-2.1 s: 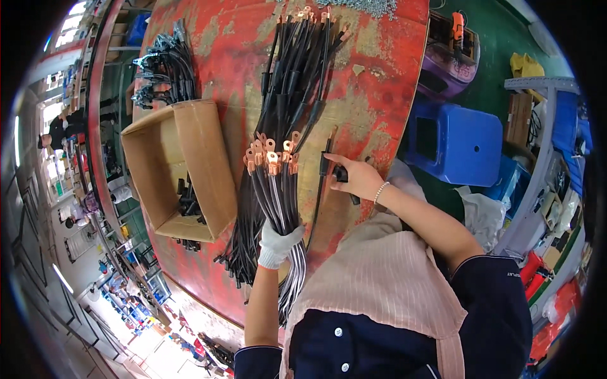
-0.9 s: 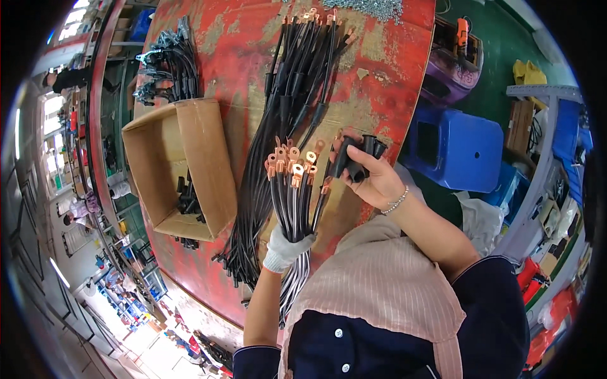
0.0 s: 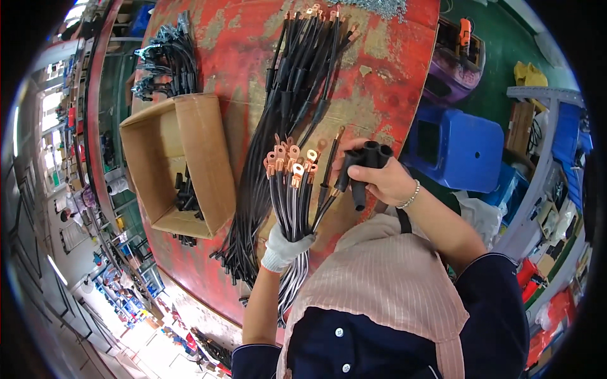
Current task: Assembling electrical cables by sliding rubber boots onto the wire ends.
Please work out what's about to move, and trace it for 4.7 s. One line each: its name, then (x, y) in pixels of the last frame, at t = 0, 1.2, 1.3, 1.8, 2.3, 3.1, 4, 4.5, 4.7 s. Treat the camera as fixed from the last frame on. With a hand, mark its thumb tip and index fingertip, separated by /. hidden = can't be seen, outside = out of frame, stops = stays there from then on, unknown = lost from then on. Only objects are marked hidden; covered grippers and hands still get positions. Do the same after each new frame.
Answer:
handful of black rubber boots: (363, 165) (366, 194) (375, 182) (370, 144) (350, 130) (342, 183) (353, 194) (386, 156) (380, 140)
right hand: (350, 172)/(343, 148) (359, 206)/(357, 186) (362, 193)/(361, 175) (353, 154)/(356, 122) (344, 157)/(324, 119) (346, 187)/(309, 183) (333, 215)/(336, 189) (373, 167)/(368, 147) (364, 152)/(358, 132)

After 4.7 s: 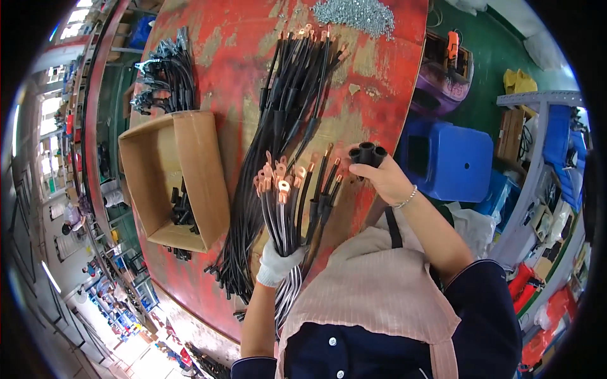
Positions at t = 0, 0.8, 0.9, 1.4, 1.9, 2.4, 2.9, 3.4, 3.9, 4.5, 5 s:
handful of black rubber boots: (367, 155) (354, 148) (353, 152) (358, 164) (332, 216) (336, 188) (337, 150) (342, 155) (343, 160) (337, 229) (348, 150)
right hand: (352, 167)/(346, 149) (345, 146)/(340, 134) (340, 158)/(331, 142) (338, 176)/(337, 157) (317, 233)/(318, 214) (328, 197)/(324, 184) (331, 153)/(320, 136) (329, 160)/(328, 144) (327, 168)/(336, 149) (332, 240)/(333, 223) (351, 140)/(345, 136)

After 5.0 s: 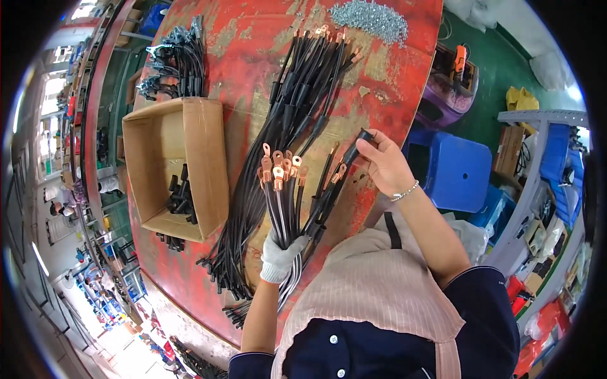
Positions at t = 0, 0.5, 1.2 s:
bundle of black cables with copper lugs: (287, 214) (291, 214) (310, 208)
handful of black rubber boots: (357, 148) (355, 162) hidden
left hand: (304, 239)/(298, 229) (307, 238)/(297, 226) (317, 235)/(302, 224)
right hand: (361, 138)/(355, 135) (353, 166)/(358, 151) (338, 202)/(340, 186)

